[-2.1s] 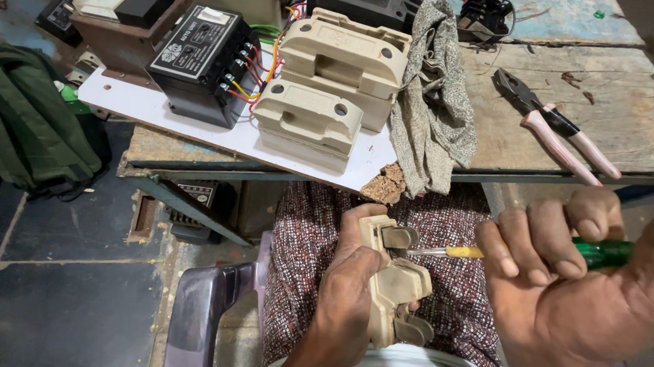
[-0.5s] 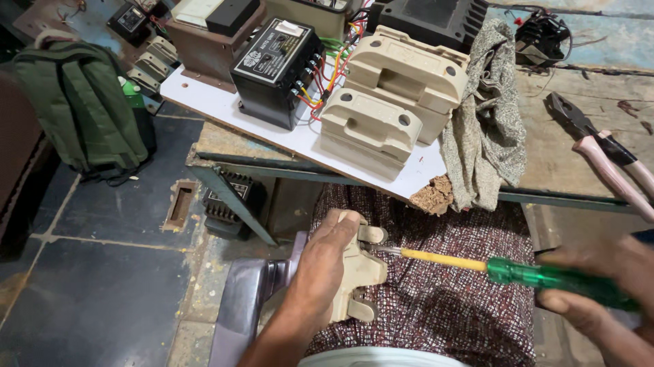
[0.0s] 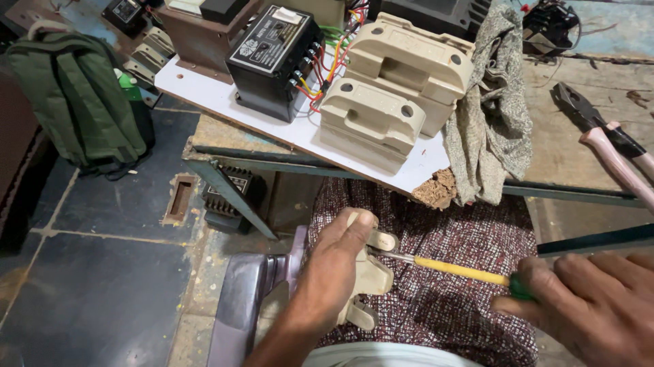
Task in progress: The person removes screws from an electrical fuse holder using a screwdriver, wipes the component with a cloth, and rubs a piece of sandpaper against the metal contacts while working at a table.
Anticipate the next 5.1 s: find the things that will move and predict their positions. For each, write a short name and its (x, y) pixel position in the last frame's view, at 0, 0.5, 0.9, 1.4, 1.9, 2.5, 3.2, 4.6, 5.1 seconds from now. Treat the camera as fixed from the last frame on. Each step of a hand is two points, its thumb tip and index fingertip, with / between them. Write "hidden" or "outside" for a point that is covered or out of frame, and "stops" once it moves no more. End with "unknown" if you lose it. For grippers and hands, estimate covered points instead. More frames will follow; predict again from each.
beige ceramic fuse carrier: (365, 272) (366, 277) (372, 276) (370, 274) (369, 272) (372, 274) (370, 268) (345, 241) (347, 242)
green and yellow screwdriver: (496, 279) (494, 287) (497, 283) (499, 283) (494, 273) (491, 270) (481, 267) (462, 301) (461, 308)
left hand: (361, 215)/(358, 214) (366, 218)/(379, 226) (368, 221)/(375, 218) (367, 214)/(378, 220) (365, 210)/(372, 211) (368, 212)/(381, 221) (361, 212)/(373, 226) (326, 185)/(353, 192) (330, 186)/(355, 193)
right hand: (518, 313)/(525, 275) (519, 309)/(524, 295) (519, 317)/(535, 281) (514, 303)/(523, 286) (510, 297)/(526, 264) (509, 299)/(517, 258) (500, 293)/(515, 286) (490, 336)/(468, 290) (501, 346)/(477, 311)

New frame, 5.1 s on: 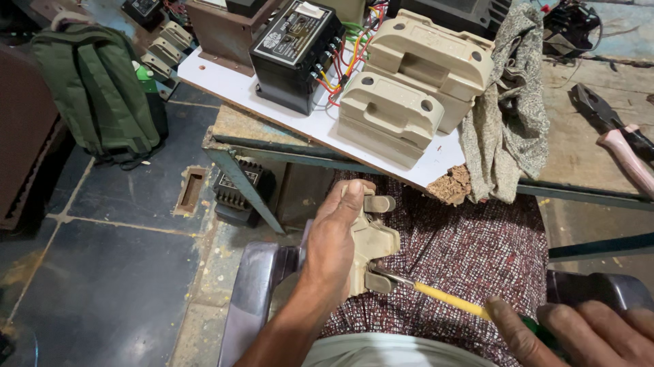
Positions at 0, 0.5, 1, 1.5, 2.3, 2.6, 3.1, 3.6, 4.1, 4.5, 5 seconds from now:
beige ceramic fuse carrier: (366, 240) (367, 243) (369, 244) (363, 249) (400, 244) (413, 235) (411, 227) (411, 228) (405, 224) (402, 223) (403, 217)
green and yellow screwdriver: (478, 310) (475, 313) (480, 312) (462, 306) (448, 245) (463, 240) (464, 234) (462, 238) (457, 242) (451, 244) (452, 244)
left hand: (351, 182)/(375, 190) (354, 187)/(375, 190) (359, 183)/(351, 185) (348, 195)/(368, 195) (351, 183)/(402, 178) (412, 203)/(379, 152) (433, 246)/(376, 155) (433, 252)/(377, 155) (426, 245)/(362, 156) (419, 248)/(357, 157) (421, 255)/(357, 137)
right hand: (520, 350)/(495, 314) (525, 344)/(493, 313) (503, 355)/(488, 302) (503, 347)/(512, 326) (428, 280)/(419, 250) (439, 266)/(431, 251) (437, 262)/(429, 244) (439, 272)/(433, 245) (430, 283)/(428, 238) (426, 284)/(424, 238) (420, 275)/(425, 233)

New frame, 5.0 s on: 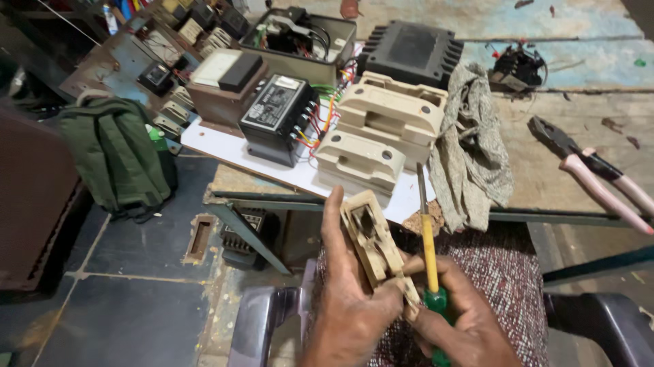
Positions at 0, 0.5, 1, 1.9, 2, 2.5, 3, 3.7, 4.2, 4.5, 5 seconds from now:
beige ceramic fuse carrier: (379, 253) (380, 251) (387, 245) (486, 47) (461, 39) (402, 70) (403, 81) (396, 82) (396, 86) (389, 82) (394, 83)
green and yellow screwdriver: (431, 275) (436, 271) (437, 267) (535, 33) (498, 24) (429, 50) (435, 67) (416, 89) (426, 91) (419, 90) (429, 84)
left hand: (389, 288)/(330, 188) (391, 286)/(333, 177) (395, 275)/(346, 178) (409, 23)/outside (369, 14)/outside (365, 66)/(369, 41) (366, 68)/(370, 51) (364, 82)/(373, 67) (369, 83)/(372, 65) (365, 81)/(370, 69) (370, 85)/(369, 73)
right hand: (404, 307)/(407, 266) (411, 303)/(410, 265) (421, 279)/(416, 258) (487, 66)/(499, 52) (459, 55)/(471, 35) (404, 85)/(414, 63) (416, 94)/(423, 84) (412, 109)/(413, 82) (412, 105)/(414, 84) (406, 103)/(408, 74) (411, 97)/(411, 72)

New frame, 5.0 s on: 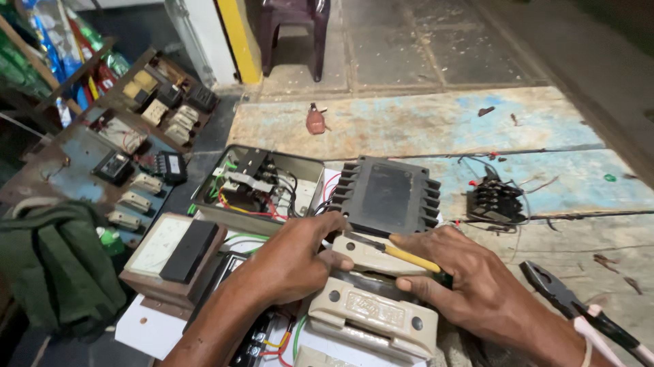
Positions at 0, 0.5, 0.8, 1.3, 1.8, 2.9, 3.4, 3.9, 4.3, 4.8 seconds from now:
beige ceramic fuse carrier: (380, 257) (413, 266) (415, 270) (394, 264) (402, 256) (387, 274) (382, 269) (376, 264) (376, 266) (371, 177)
green and yellow screwdriver: (424, 264) (447, 238) (444, 234) (436, 228) (449, 226) hidden hidden hidden hidden hidden
left hand: (350, 261)/(346, 234) (416, 271)/(404, 255) (414, 275)/(406, 253) (384, 253)/(367, 245) (391, 247)/(381, 230) (374, 288)/(317, 259) (328, 260)/(319, 268) (329, 257)/(322, 262) (328, 256)/(322, 259) (325, 251)/(321, 250)
right hand: (404, 283)/(399, 242) (421, 266)/(429, 261) (421, 272)/(433, 269) (411, 262)/(431, 257) (446, 239)/(449, 245) (427, 258)/(355, 277) (424, 281)/(342, 282) (448, 279)/(352, 277) (432, 318)/(321, 290) (434, 233)/(337, 166)

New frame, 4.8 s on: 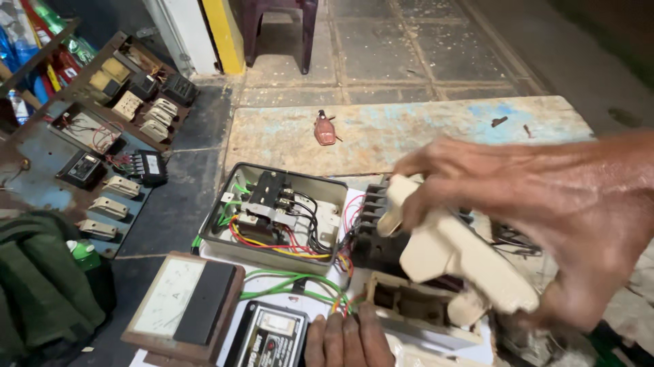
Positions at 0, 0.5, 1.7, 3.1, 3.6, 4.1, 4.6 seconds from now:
beige ceramic fuse carrier: (455, 250) (633, 354) outside (519, 316) (455, 303) (457, 330) (444, 352)
left hand: (365, 305)/(360, 303) (522, 364)/(512, 318) (568, 366)/(558, 330) (453, 245)/(427, 203) (382, 258)/(372, 223) (406, 285)/(400, 270) (399, 254)/(384, 262)
right hand: (540, 327)/(412, 233) (627, 365)/(510, 286) outside/(574, 272) (496, 354)/(475, 204) (450, 311)/(436, 262) (442, 333)/(436, 275) (418, 298)/(421, 280)

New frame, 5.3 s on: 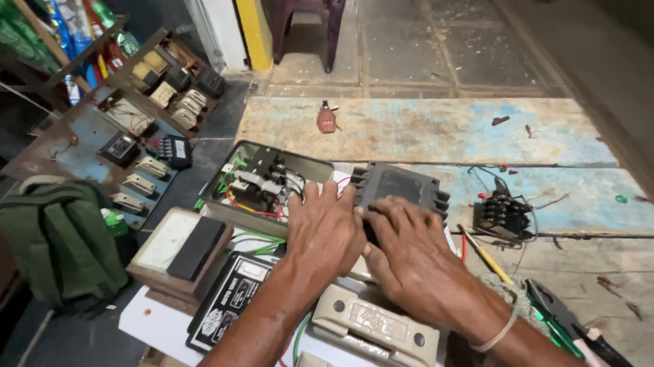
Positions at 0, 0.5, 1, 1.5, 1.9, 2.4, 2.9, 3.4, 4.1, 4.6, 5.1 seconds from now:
beige ceramic fuse carrier: (360, 267) (373, 263) (393, 282) stops
white board with mounted electrical components: (296, 260) (296, 260) (296, 260) (296, 260) (310, 254) (303, 258) (299, 237) (294, 236) (317, 241) (298, 249) (302, 252)
grey speckled cloth: (501, 326) (501, 326) (501, 326) (501, 326) (501, 326) (501, 326) (501, 326) (501, 326) (646, 291) (567, 278) (597, 288)
left hand: (356, 216)/(349, 200) (357, 214)/(349, 196) (386, 261)/(369, 237) (367, 348)/(325, 297) (323, 333)/(312, 320) (324, 310)/(316, 309) (243, 291)/(245, 293) (299, 275)/(280, 247) (461, 274)/(418, 200) (465, 253)/(413, 195) (484, 307)/(465, 248)
right hand: (368, 243)/(372, 209) (373, 253)/(374, 217) (426, 248)/(432, 220) (419, 298)/(425, 249) (376, 196)/(402, 163) (370, 191)/(397, 175) (405, 216)/(434, 215) (472, 349)/(487, 286) outside (566, 288)/(588, 248) outside

